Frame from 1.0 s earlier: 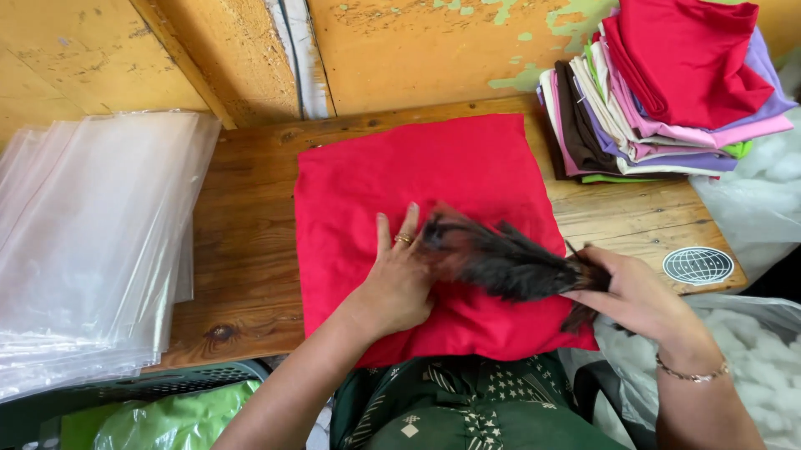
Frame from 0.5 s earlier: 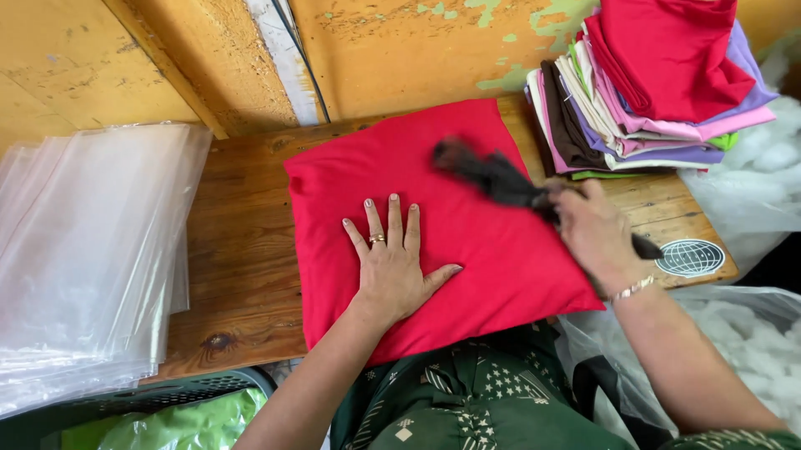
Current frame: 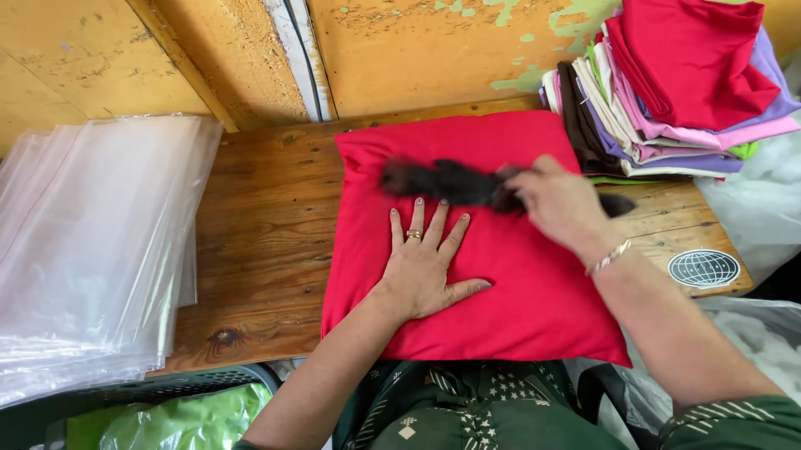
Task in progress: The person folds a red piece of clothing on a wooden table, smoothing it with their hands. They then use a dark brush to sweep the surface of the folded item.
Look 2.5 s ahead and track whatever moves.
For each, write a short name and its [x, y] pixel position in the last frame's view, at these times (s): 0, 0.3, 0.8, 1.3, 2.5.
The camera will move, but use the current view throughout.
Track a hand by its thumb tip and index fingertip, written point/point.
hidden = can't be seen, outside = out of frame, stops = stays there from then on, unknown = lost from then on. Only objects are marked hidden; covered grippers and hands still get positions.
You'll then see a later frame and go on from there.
red cushion: [471, 235] [469, 238] [466, 243] [464, 237] [442, 227]
dark feather duster: [494, 190] [483, 166] [497, 142] [582, 188] [589, 200]
left hand: [486, 288]/[466, 217] [489, 287]/[467, 212] [488, 283]/[464, 214] [487, 275]/[461, 210] [457, 249]/[433, 204]
right hand: [523, 192]/[514, 188] [506, 179]/[499, 169] [511, 153]/[506, 143] [609, 206]/[604, 195] [587, 203]/[608, 179]

